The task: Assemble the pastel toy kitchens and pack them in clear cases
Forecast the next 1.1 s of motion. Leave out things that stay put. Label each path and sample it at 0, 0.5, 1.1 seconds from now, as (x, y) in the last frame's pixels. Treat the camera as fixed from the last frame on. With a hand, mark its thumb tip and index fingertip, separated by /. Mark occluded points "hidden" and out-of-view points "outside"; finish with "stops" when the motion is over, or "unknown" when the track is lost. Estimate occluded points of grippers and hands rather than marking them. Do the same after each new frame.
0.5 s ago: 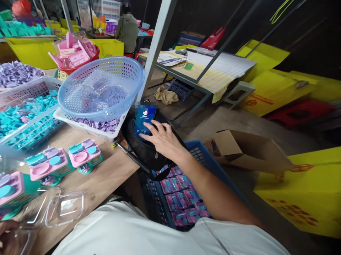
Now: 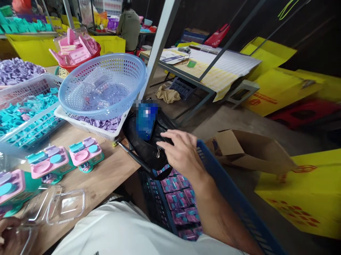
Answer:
clear plastic clamshell case: hidden (50, 218) (51, 228)
right hand: (166, 143)/(158, 144) (98, 188)/(92, 193) (79, 229)/(65, 201)

